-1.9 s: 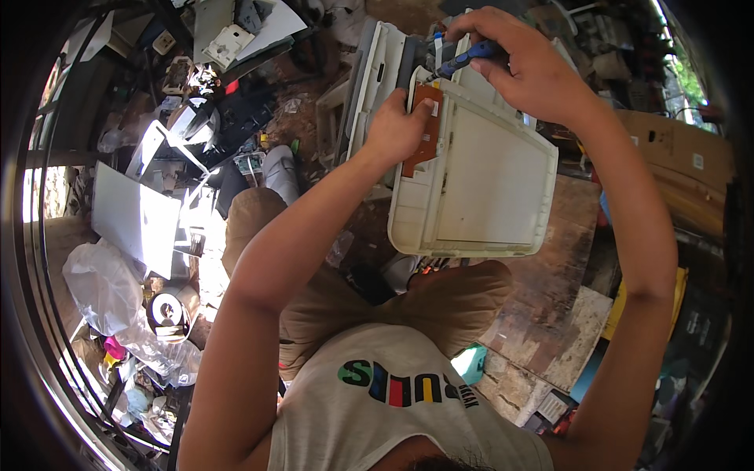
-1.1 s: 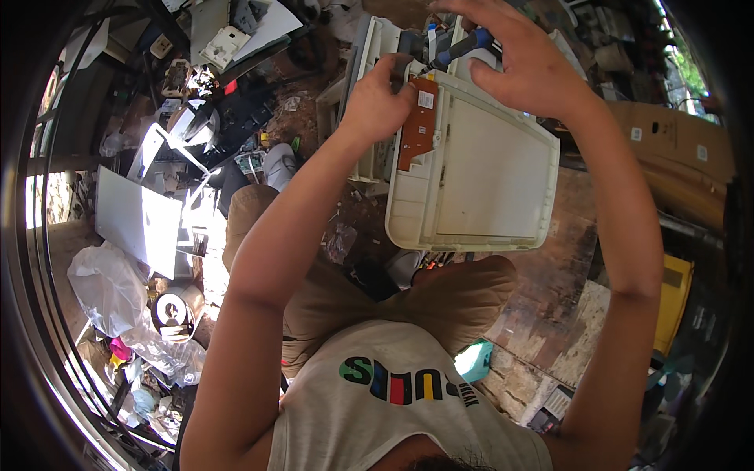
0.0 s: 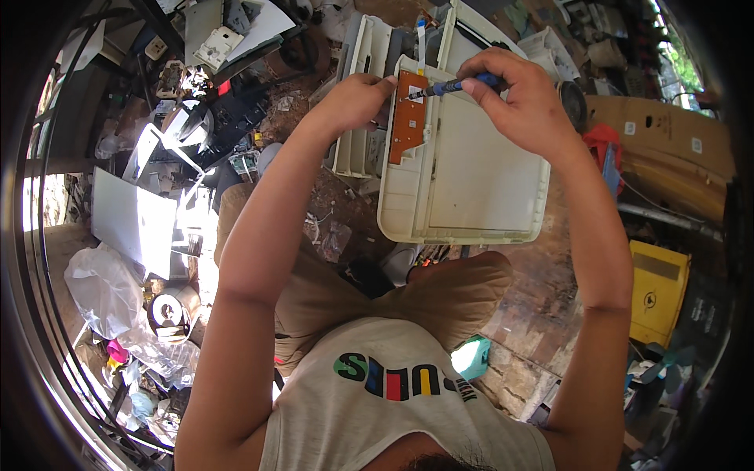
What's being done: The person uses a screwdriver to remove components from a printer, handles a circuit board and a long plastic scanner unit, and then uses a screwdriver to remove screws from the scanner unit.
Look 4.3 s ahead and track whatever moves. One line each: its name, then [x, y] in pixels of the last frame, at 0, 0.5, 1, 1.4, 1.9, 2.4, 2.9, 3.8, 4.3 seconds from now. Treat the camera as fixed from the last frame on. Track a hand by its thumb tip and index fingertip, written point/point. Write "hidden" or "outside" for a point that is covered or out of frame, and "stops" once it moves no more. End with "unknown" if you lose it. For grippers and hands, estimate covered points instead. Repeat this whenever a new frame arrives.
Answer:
blue-handled screwdriver: [455, 85] [430, 79] [432, 72] [435, 77] [433, 78] [435, 78] [439, 75] [453, 136] [434, 133]
left hand: [395, 78]/[389, 96] [394, 82]/[395, 93] [400, 85]/[399, 95] [403, 85]/[399, 93] [401, 86]/[399, 94] [396, 86]/[394, 92] [403, 106]/[405, 88] [375, 113]/[375, 97] [411, 115]/[394, 125]
right hand: [470, 82]/[467, 74] [435, 73]/[463, 69] [452, 58]/[446, 42] [460, 62]/[452, 39] [442, 76]/[414, 41] [461, 66]/[438, 36] [477, 71]/[438, 52] [483, 139]/[478, 124] [458, 135]/[473, 123]

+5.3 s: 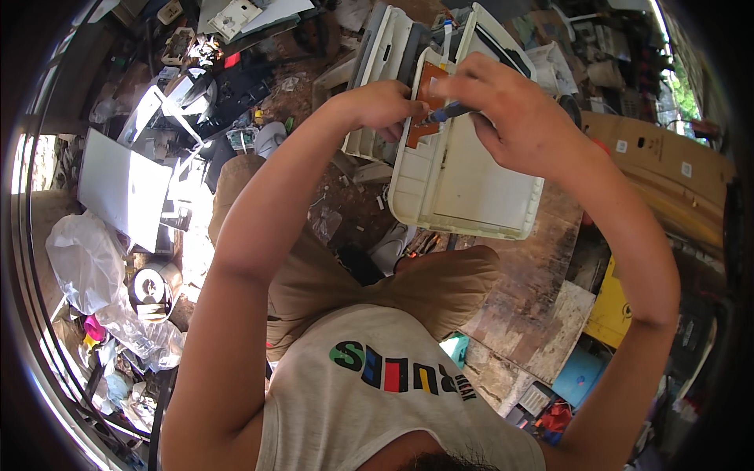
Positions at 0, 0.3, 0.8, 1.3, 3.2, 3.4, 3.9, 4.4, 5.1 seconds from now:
blue-handled screwdriver: [449, 112] [457, 120] [457, 118] [456, 117] [479, 121] [475, 120] [476, 119] [483, 127] [534, 176]
orange circuit board with ribbon cable: [425, 104] [430, 102] [429, 102] [428, 101] [405, 93] [402, 87] [290, 32] [248, 75] [455, 113]
left hand: [429, 108]/[413, 117] [431, 110]/[412, 118] [429, 109]/[409, 117] [430, 109]/[410, 116] [429, 99]/[416, 50] [436, 71]/[413, 50] [289, 26]/[287, 19] [241, 127]/[243, 130] [432, 106]/[425, 90]
right hand: [467, 120]/[449, 89] [481, 133]/[466, 93] [476, 129]/[464, 85] [479, 126]/[466, 79] [478, 145]/[491, 132] [474, 144]/[486, 132] [477, 145]/[488, 131] [484, 145]/[493, 131] [519, 180]/[508, 182]

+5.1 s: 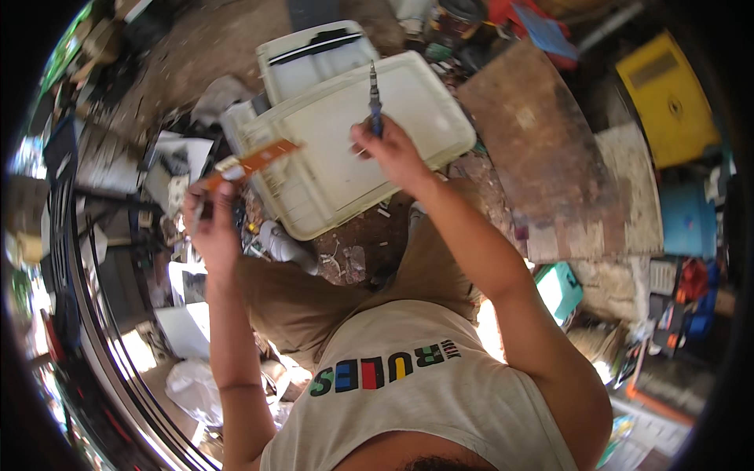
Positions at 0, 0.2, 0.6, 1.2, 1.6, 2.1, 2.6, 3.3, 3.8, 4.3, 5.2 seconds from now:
blue-handled screwdriver: [376, 108] [486, 166] [531, 167] [474, 118] [497, 107] [484, 109] [496, 109] [409, 102] hidden hidden hidden
orange circuit board with ribbon cable: [250, 164] [408, 174] [502, 151] hidden hidden hidden hidden hidden hidden hidden hidden
flat cream and grey scanner lid: [353, 144] [353, 144] [353, 144] [349, 141] [350, 136] [349, 138] [355, 138] [187, 99] [310, 167] [335, 169] [330, 170]
left hand: [224, 185]/[216, 182] [385, 172]/[377, 160] [394, 210]/[389, 197] [285, 214]/[279, 212] [304, 221]/[298, 207] [291, 213]/[293, 200] [362, 223]/[349, 181] [188, 211]/[170, 197] [272, 298]/[273, 275] [303, 292]/[313, 275] [289, 285]/[297, 267]
right hand: [356, 130]/[368, 135] [448, 186]/[464, 185] [509, 157]/[511, 162] [461, 121]/[459, 119] [476, 119]/[483, 118] [464, 114]/[460, 114] [469, 116]/[464, 111] [384, 69]/[371, 73] [424, 128]/[398, 122] [489, 209]/[466, 199] [480, 192]/[456, 187]

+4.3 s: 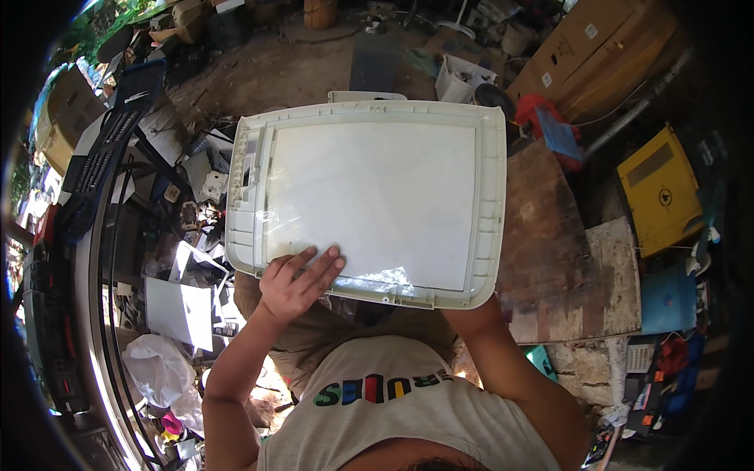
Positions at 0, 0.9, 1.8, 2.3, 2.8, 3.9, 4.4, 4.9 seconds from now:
blue-handled screwdriver: hidden hidden hidden hidden hidden [427, 194] [486, 206] [488, 205]
flat cream and grey scanner lid: [370, 200] [360, 203] [358, 205] [361, 210] [370, 215] [224, 121] [241, 84] [206, 138]
left hand: [325, 274]/[339, 260] [317, 262]/[331, 247] [313, 257]/[327, 243] [314, 261]/[324, 242] [310, 265]/[325, 241] [211, 167]/[197, 156] [213, 110]/[208, 100] [186, 146]/[191, 147]
right hand: [479, 264]/[462, 254] [474, 248]/[456, 243] [473, 249]/[454, 246] [477, 260]/[457, 256] [479, 268]/[459, 263] [428, 170]/[422, 183] [483, 202]/[477, 210] [492, 201]/[485, 206]

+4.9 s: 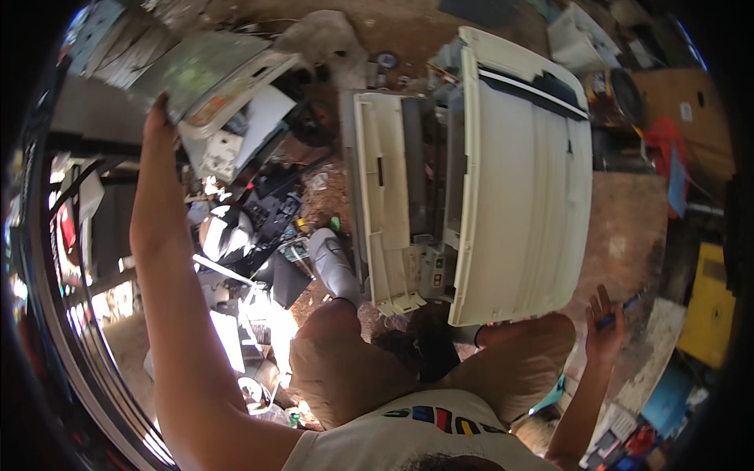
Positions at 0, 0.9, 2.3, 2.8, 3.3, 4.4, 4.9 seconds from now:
blue-handled screwdriver: [617, 312] [609, 291] [574, 251] [588, 248] [625, 206] [538, 123] [528, 127]
flat cream and grey scanner lid: [210, 73] [233, 86] [240, 101] stops
cream scanner unit tray with black bar: [523, 183] [523, 183] [515, 189] [522, 197] [537, 219] [542, 213] [542, 213]
left hand: [182, 85]/[192, 83] [196, 98]/[193, 113] [466, 157]/[431, 147] [483, 169]/[455, 166] [506, 206]/[459, 180] [502, 168]/[475, 155] [504, 168]/[474, 154]
right hand: [623, 310]/[615, 310] [604, 288]/[599, 286] [553, 255]/[559, 256] [571, 245]/[576, 247] [632, 222]/[628, 197] [555, 119]/[548, 96] [540, 123]/[536, 102]

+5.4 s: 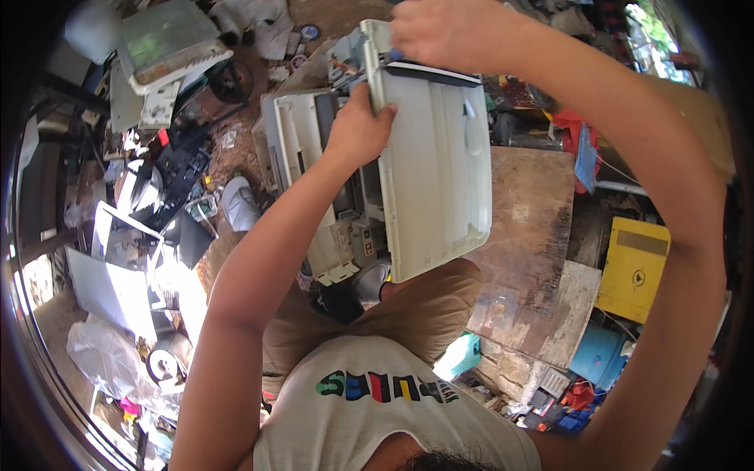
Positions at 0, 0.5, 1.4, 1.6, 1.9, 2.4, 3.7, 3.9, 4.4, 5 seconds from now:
blue-handled screwdriver: [395, 53] [409, 43] [413, 45] [417, 54] hidden hidden [418, 41] [478, 67] [467, 225] [448, 220]
cream scanner unit tray with black bar: [434, 153] [429, 158] [427, 158] [432, 161] [429, 162] [431, 164] [433, 168] stops
left hand: [392, 107]/[371, 96] [391, 107]/[366, 93] [389, 106]/[368, 95] [395, 107]/[374, 92] [388, 99]/[365, 87] [375, 80]/[359, 59] [373, 71]/[364, 64] [379, 68]/[373, 62] [343, 155]/[335, 144] [385, 182]/[371, 168]
right hand: [426, 56]/[424, 41] [413, 25]/[424, 15] [423, 31]/[422, 18] [428, 36]/[418, 26] [417, 28]/[410, 13] [417, 46]/[389, 17] [425, 40]/[410, 25] [494, 62]/[480, 45] [491, 231]/[489, 222] [472, 223]/[470, 210]

